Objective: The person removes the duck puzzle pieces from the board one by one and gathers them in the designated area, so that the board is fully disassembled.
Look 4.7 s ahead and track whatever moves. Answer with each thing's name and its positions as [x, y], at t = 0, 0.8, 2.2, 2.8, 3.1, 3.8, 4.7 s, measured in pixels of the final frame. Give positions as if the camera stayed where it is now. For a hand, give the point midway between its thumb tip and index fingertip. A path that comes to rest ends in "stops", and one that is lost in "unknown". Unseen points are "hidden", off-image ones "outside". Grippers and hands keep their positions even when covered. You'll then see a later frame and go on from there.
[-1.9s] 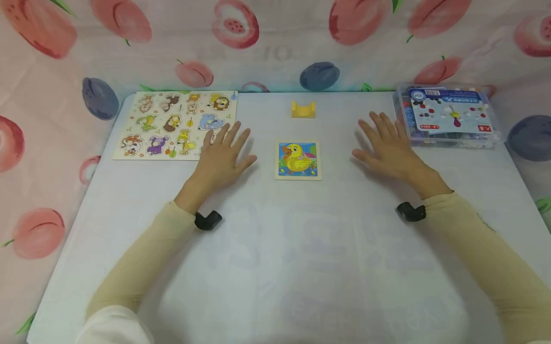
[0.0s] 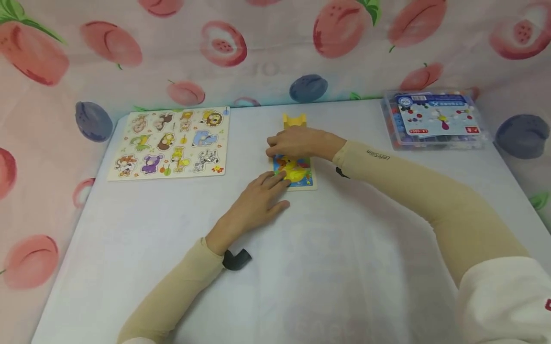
blue puzzle piece with orange beak: hidden hidden [280, 157] [273, 159] [285, 155] [326, 153] [336, 153]
left hand: [291, 192] [298, 187] [302, 184] [301, 181] [299, 180] stops
right hand: [278, 157] [278, 161] [277, 158] [273, 157] [286, 150] [323, 146] [316, 146]

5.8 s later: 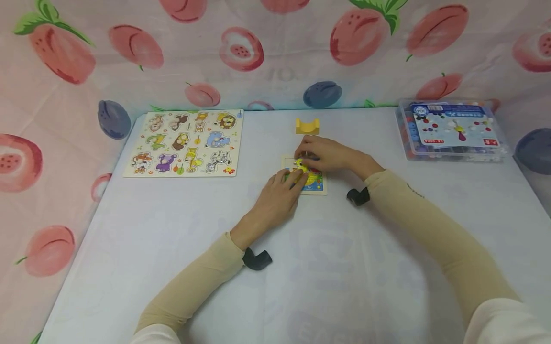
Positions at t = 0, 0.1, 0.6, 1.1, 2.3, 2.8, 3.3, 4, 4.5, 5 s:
duck head puzzle piece: [300, 163] [300, 163] [301, 162] [302, 164] [358, 156] [364, 158] [363, 159] hidden hidden hidden
right hand: [300, 162] [300, 161] [300, 160] [302, 159] [359, 150] [364, 153] [359, 150] [312, 161] [313, 160] [310, 166]

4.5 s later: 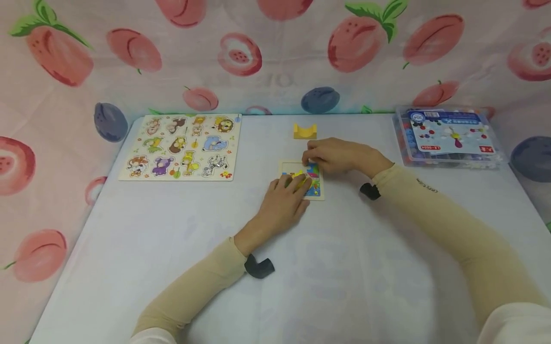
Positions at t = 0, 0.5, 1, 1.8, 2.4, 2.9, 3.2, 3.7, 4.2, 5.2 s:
blue sky corner puzzle piece: [313, 168] [311, 166] [310, 164] [346, 154] [375, 160] [382, 162] [382, 161] [383, 164] stops
right hand: [310, 165] [307, 171] [307, 169] [342, 158] [372, 164] [376, 166] [377, 167] [346, 162] [310, 167] [288, 174]

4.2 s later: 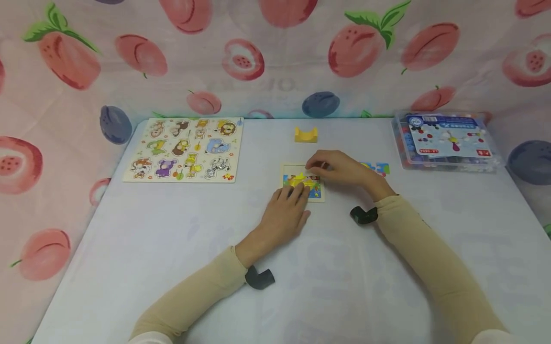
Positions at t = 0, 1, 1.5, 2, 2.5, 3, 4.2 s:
blue-green edge puzzle piece: [288, 180] [287, 181] [289, 179] [299, 176] [320, 176] [342, 178] [346, 180]
right hand: [311, 170] [289, 176] [286, 178] [293, 173] [316, 170] [338, 170] [344, 176]

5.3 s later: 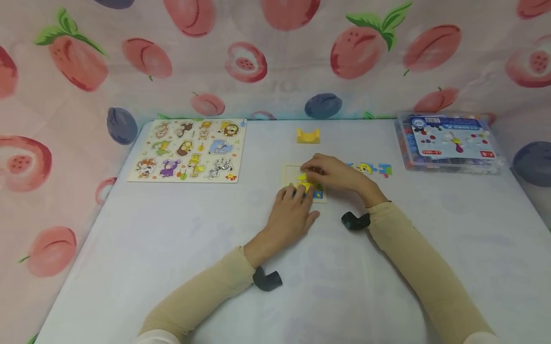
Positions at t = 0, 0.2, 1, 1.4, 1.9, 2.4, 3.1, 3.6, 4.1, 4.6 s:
yellow duck body puzzle piece: [304, 180] [303, 180] [303, 179] [305, 180] [313, 179] [334, 179] [368, 183] stops
right hand: [306, 173] [305, 174] [304, 172] [304, 171] [314, 168] [333, 168] [366, 172] [367, 175] [350, 173] [319, 178]

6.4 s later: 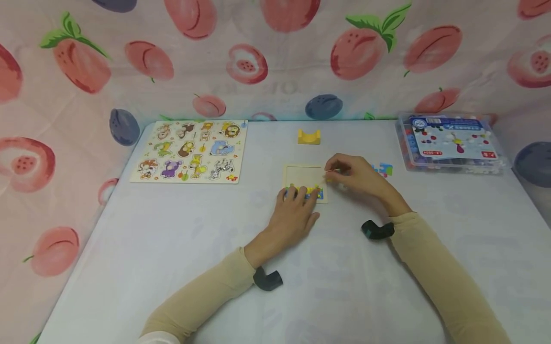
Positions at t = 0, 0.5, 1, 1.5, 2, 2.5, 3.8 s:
pink and yellow edge puzzle piece: [330, 177] [353, 175] [373, 177] [385, 183] [385, 184] hidden [388, 186]
right hand: [328, 173] [348, 172] [368, 174] [380, 179] [383, 181] [376, 180] [293, 185]

